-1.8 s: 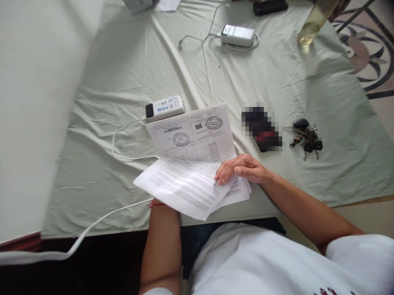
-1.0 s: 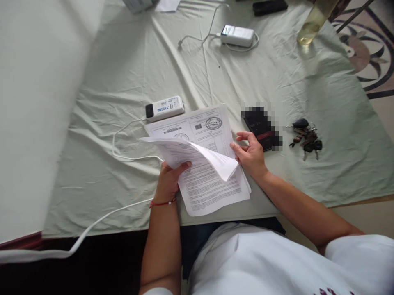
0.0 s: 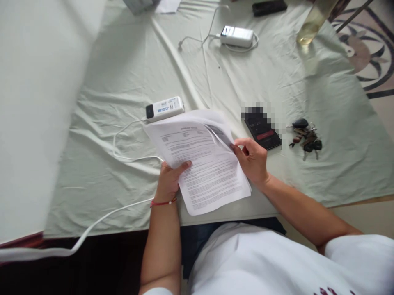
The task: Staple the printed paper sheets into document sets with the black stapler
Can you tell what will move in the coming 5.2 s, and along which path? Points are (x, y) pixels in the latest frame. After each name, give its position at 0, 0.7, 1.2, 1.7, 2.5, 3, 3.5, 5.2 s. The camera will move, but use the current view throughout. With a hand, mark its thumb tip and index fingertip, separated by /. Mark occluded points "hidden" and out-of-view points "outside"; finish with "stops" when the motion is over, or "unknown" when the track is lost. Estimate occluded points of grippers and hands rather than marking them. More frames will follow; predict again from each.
stack of printed paper sheets: (201, 162) (197, 160) (192, 161) (200, 160) (201, 160) (195, 159) (199, 158) (193, 158)
right hand: (234, 145)/(233, 148) (220, 178)/(218, 182) (218, 195)/(217, 193) (231, 148)/(235, 137) (229, 151)/(229, 155) (224, 172)/(227, 175) (231, 146)/(233, 143) (228, 171)/(222, 173)

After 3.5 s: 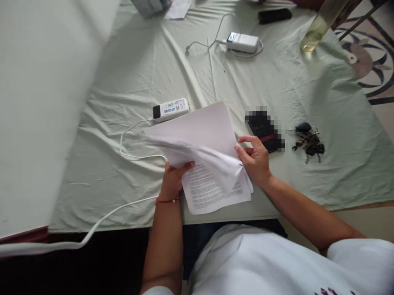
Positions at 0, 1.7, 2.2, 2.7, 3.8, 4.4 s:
stack of printed paper sheets: (203, 158) (199, 157) (199, 157) (202, 158) (217, 149) (219, 150)
right hand: (235, 147)/(237, 145) (232, 171)/(227, 173) (232, 169)/(226, 171) (245, 149)/(245, 141) (241, 142)/(244, 137) (239, 145)/(241, 139)

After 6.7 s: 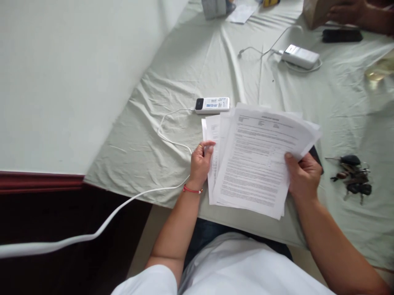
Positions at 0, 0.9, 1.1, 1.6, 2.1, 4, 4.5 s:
stack of printed paper sheets: (257, 160) (258, 158) (257, 161) (252, 161) (252, 166) (256, 187) (248, 210)
left hand: (216, 145)/(211, 143) (214, 144)/(206, 137) (215, 144)/(215, 145) (218, 146)/(213, 148) (219, 148)/(216, 138) (222, 205)/(221, 185) (231, 194)/(233, 187)
right hand: (285, 153)/(288, 148) (289, 151)/(291, 153) (286, 152)/(286, 152) (289, 151)/(287, 152) (288, 152)/(285, 155) (274, 198)/(271, 184) (280, 181)/(282, 164)

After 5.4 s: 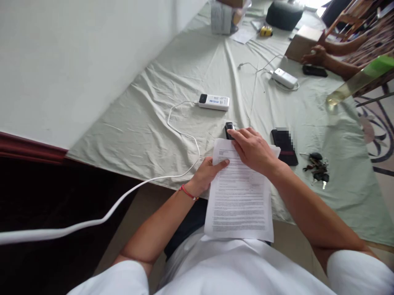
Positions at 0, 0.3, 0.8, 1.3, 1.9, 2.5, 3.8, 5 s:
stack of printed paper sheets: (240, 188) (244, 191) (247, 190) (243, 187) (242, 190) (245, 194) (251, 185) (246, 187)
left hand: (232, 160)/(231, 161) (237, 160)/(234, 162) (239, 158)/(235, 161) (235, 155)/(233, 159) (231, 154)/(227, 168) (223, 149)/(221, 155) (225, 149)/(226, 155) (226, 165)/(221, 172)
right hand: (233, 141)/(225, 137) (225, 146)/(221, 145) (228, 138)/(226, 136) (231, 141)/(232, 147) (235, 146)/(233, 150) (235, 147)/(237, 156) (220, 132)/(214, 129) (229, 127)/(229, 116)

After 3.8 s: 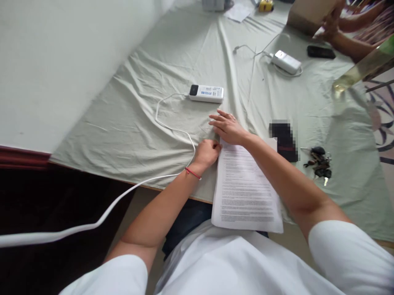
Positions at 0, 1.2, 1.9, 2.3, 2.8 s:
stack of printed paper sheets: (247, 184) (242, 188) (229, 162) (234, 157) (233, 157)
black stapler: hidden (228, 125) hidden hidden (231, 115)
left hand: (220, 146)/(221, 152) (220, 165)/(215, 172) (196, 170)/(192, 167) (178, 219)/(187, 217) (193, 216)/(198, 219)
right hand: (214, 128)/(207, 125) (221, 122)/(222, 110) (251, 154)/(250, 157) (256, 152)/(258, 150) (256, 152)/(257, 156)

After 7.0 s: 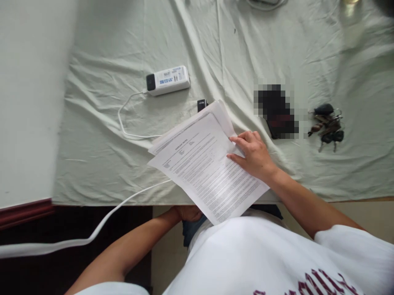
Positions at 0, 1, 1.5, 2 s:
right hand: (229, 154)/(227, 141) (232, 153)/(228, 149) (240, 153)/(232, 158) (237, 150)/(231, 155)

